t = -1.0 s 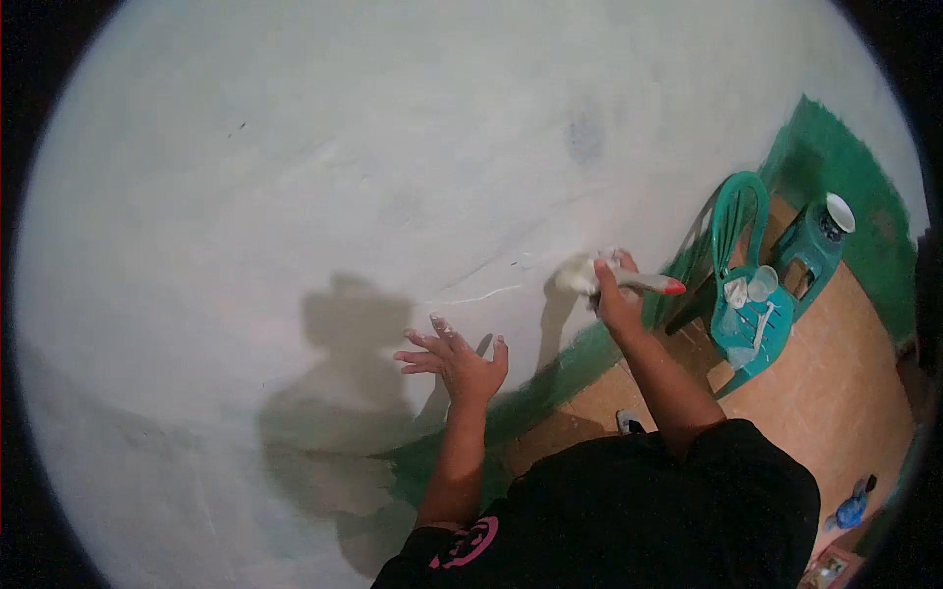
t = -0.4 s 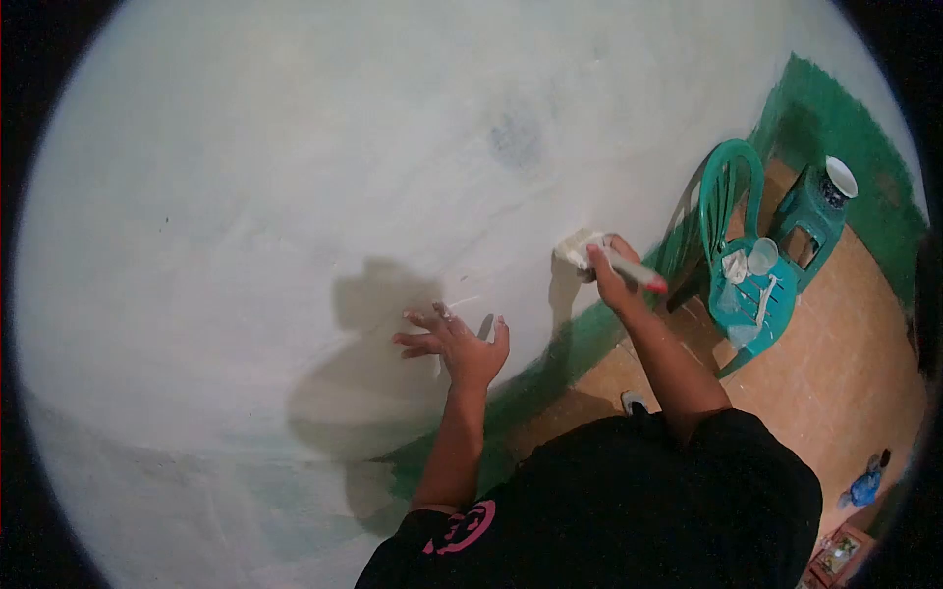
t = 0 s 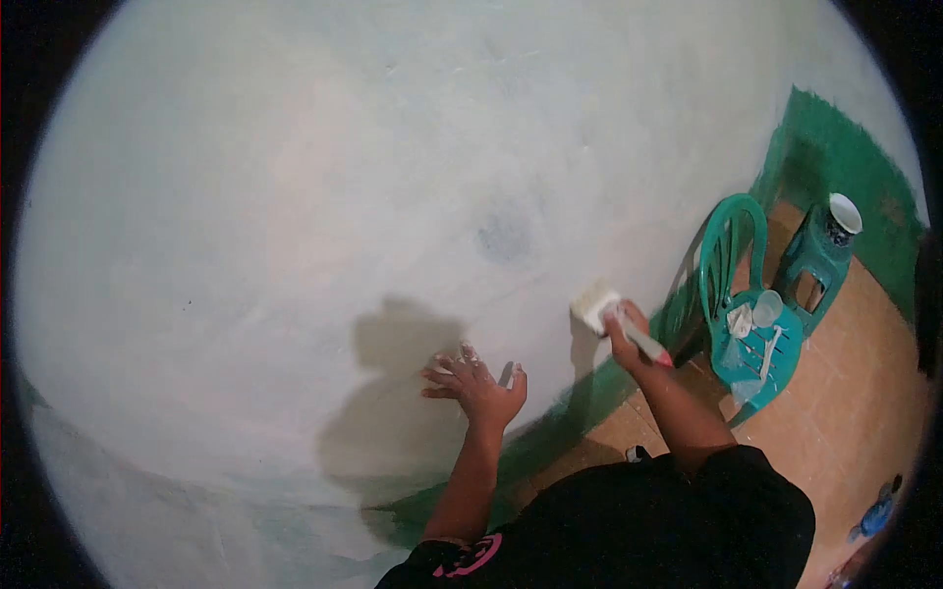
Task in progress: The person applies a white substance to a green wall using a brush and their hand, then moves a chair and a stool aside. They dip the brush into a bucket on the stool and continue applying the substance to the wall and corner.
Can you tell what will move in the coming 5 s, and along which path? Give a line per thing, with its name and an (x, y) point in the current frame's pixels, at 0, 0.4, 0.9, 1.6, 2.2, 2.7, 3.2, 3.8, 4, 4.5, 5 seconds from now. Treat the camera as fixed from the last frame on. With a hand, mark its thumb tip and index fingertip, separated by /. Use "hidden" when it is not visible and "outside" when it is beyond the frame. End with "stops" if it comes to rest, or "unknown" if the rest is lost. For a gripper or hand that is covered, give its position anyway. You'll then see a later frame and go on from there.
wide paintbrush with red-tipped handle: (619, 321) (598, 247) (609, 298) (621, 280) (624, 277) (631, 301) (636, 294) (626, 302) (629, 277) (609, 324) (566, 317)
left hand: (515, 370)/(462, 348) (515, 349)/(471, 321) (525, 339)/(491, 306) (544, 337)/(511, 303) (549, 334)/(515, 301) (552, 335)/(519, 299) (563, 338)/(545, 301) (566, 338)/(547, 302) (566, 338)/(547, 302) (546, 353)/(515, 323) (498, 371)/(458, 351)
right hand: (609, 316)/(609, 315) (586, 240)/(588, 244) (598, 291)/(602, 290) (611, 273)/(614, 272) (614, 268)/(617, 267) (624, 291)/(625, 289) (630, 287)/(631, 284) (618, 293)/(621, 294) (618, 268)/(622, 270) (600, 320)/(604, 321) (558, 316)/(563, 309)

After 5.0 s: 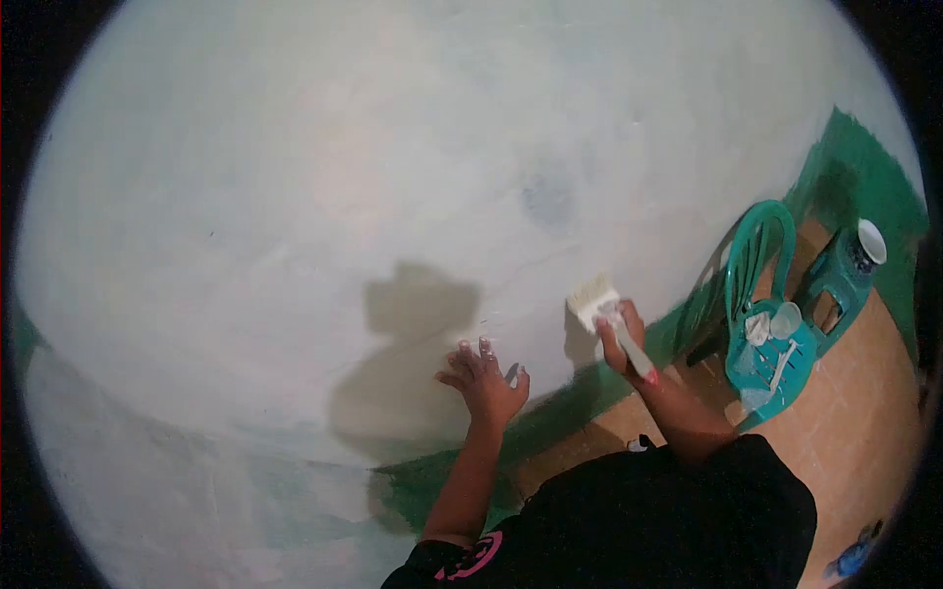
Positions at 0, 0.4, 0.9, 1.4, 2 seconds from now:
wide paintbrush with red-tipped handle: (610, 321) (552, 311) (508, 372) (498, 378) (470, 376)
left hand: (520, 371)/(475, 344) (482, 381)/(431, 357) (443, 397)/(392, 375) (448, 396)/(401, 379) (456, 390)/(406, 380)
right hand: (602, 320)/(607, 311) (537, 309)/(545, 296) (500, 374)/(501, 359) (487, 382)/(482, 354) (467, 378)/(452, 367)

